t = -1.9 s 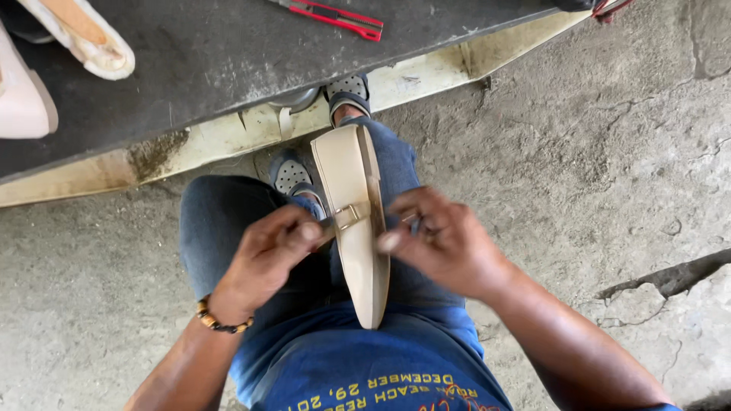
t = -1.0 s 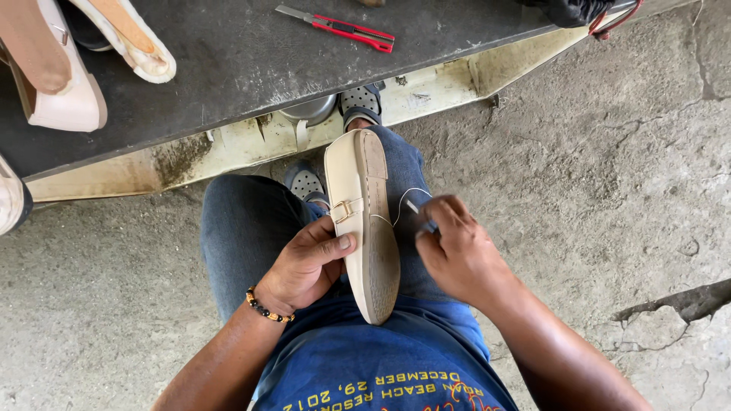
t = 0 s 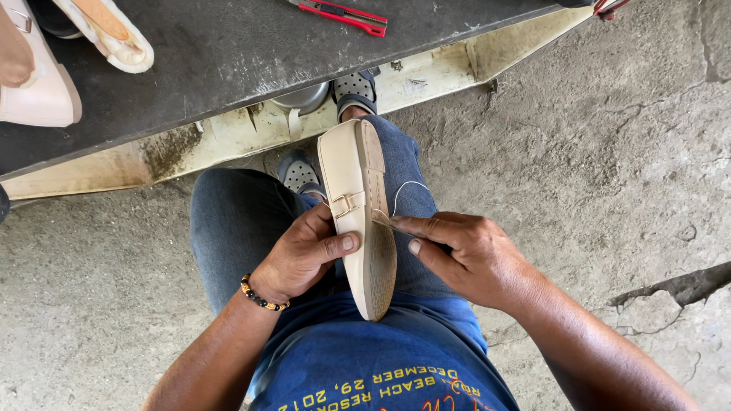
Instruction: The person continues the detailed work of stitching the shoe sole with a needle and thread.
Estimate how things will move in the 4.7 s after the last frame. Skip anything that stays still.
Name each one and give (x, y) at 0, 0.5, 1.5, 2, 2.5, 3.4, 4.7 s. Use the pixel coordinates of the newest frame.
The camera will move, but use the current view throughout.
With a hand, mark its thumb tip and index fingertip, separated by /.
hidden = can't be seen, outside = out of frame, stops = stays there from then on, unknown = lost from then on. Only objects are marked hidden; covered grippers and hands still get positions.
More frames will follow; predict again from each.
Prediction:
beige buckled flat shoe: (360, 217) (368, 216) (377, 223) (373, 220) (359, 222) (360, 219) (359, 215)
stitching awl: (402, 228) (398, 220) hidden hidden (451, 190) (402, 219) (447, 226)
white thread: (404, 186) (405, 183) (406, 189) (411, 188) (407, 202) (405, 195) (408, 219)
left hand: (359, 246)/(362, 224) (387, 252)/(390, 222) (330, 243)/(341, 244) (369, 242)/(376, 228) (359, 234)/(360, 235) (384, 270)/(341, 191) (375, 264)/(339, 217)
right hand: (415, 246)/(393, 226) (432, 229)/(397, 224) (413, 218)/(411, 224) (406, 222)/(441, 227) (439, 210)/(437, 214) (415, 231)/(404, 223) (419, 230)/(416, 239)

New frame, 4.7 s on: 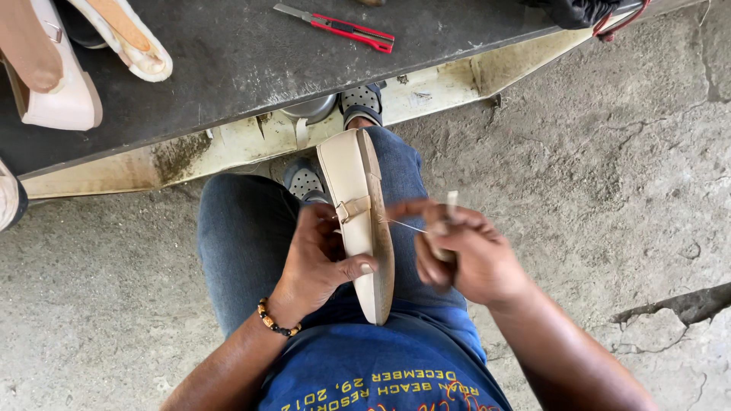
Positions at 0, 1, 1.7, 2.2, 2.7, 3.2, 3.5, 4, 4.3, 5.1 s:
stitching awl: (445, 234) (472, 198) (396, 245) (397, 246) hidden hidden hidden hidden hidden (409, 233)
white thread: (408, 226) (412, 188) (409, 231) (408, 233) (402, 234) (404, 249) (410, 245) (407, 242) (411, 235) (397, 225)
left hand: (376, 270)/(342, 223) (380, 253)/(378, 240) (362, 258)/(367, 239) (366, 260)/(371, 237) (386, 267)/(388, 247) (355, 253)/(351, 239) (309, 257)/(327, 264) (371, 260)/(372, 248) (368, 236)/(372, 233) (348, 257)/(311, 204)
right hand: (419, 236)/(416, 245) (464, 204)/(450, 198) (412, 268)/(390, 242) (418, 266)/(391, 247) (422, 254)/(393, 252) (411, 244)/(413, 244) (417, 237)/(412, 237) (398, 241)/(442, 236) (444, 238)/(434, 254) (408, 250)/(408, 242)

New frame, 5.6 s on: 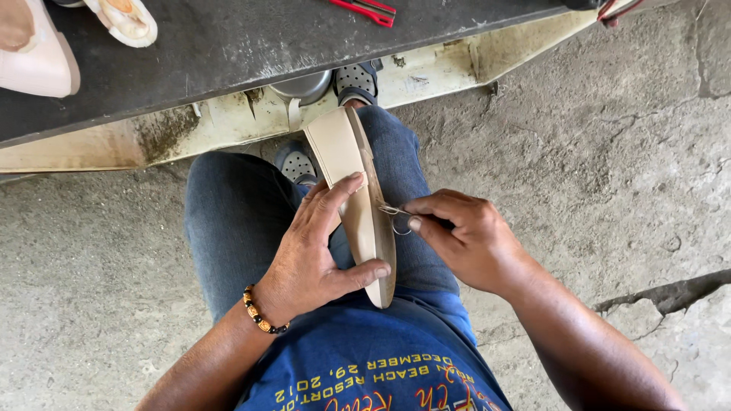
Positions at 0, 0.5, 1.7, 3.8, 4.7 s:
stitching awl: (407, 213) (404, 211) (412, 221) (424, 197) (390, 210)
white thread: (397, 223) (395, 208) (394, 205) (397, 193) (387, 203)
left hand: (387, 273)/(359, 186) (379, 274)/(357, 184) (382, 275)/(359, 185) (369, 251)/(336, 201) (310, 217)/(291, 244)
right hand: (413, 225)/(406, 215) (421, 227)/(407, 216) (420, 232)/(409, 223) (424, 221)/(432, 216) (371, 233)/(401, 229)

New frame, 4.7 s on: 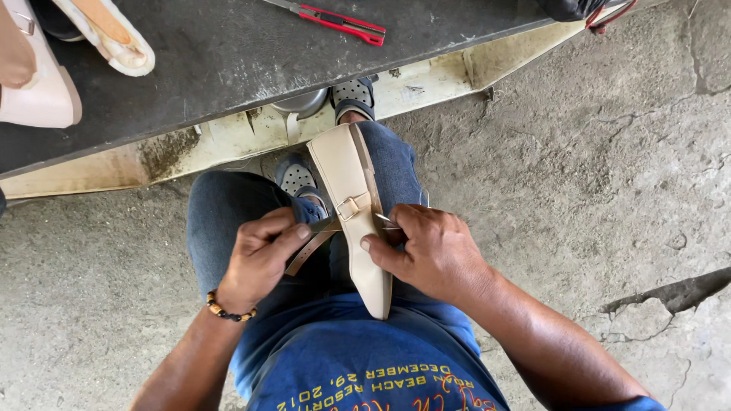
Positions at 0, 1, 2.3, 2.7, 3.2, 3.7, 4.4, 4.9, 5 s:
beige buckled flat shoe: (356, 217) (353, 220) (358, 218) (360, 216) (360, 215) (372, 218) (372, 218) (364, 215) (365, 213)
stitching awl: (388, 225) (403, 247) (384, 242) (382, 239) (380, 235) (413, 232) (456, 224) (491, 218) (473, 222)
white thread: (385, 218) (385, 218) (393, 221) (389, 219) (389, 217) (343, 225) (392, 228) (433, 230) (415, 228)
left hand: (311, 233)/(292, 261) (361, 261)/(368, 236) (378, 271)/(383, 252) (378, 266)/(382, 244) (382, 261)/(383, 240) (340, 244)/(343, 236) (373, 261)/(377, 246) (372, 251)/(375, 243) (372, 248)/(374, 241)
right hand: (370, 248)/(399, 243) (413, 270)/(395, 239) (419, 254)/(391, 251) (414, 251)/(389, 247) (410, 248)/(382, 246) (417, 241)/(418, 247) (404, 237)/(434, 248) (475, 232)/(460, 251) (427, 253)/(430, 244)

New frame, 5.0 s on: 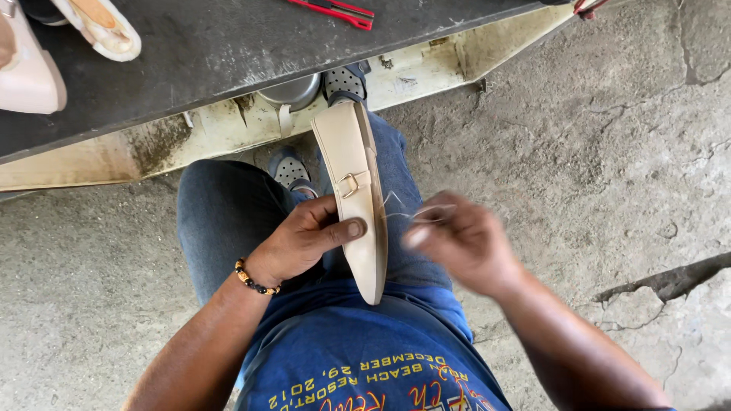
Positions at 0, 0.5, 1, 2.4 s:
stitching awl: (462, 204) (388, 225) (398, 223) (449, 250)
white thread: (405, 213) (385, 212) (385, 205) (403, 232)
left hand: (363, 234)/(365, 227) (298, 208)/(271, 163) (375, 268)/(347, 175) (372, 263)/(341, 180)
right hand: (418, 237)/(420, 229) (371, 260)/(388, 252) (409, 233)/(399, 230) (447, 244)/(430, 242)

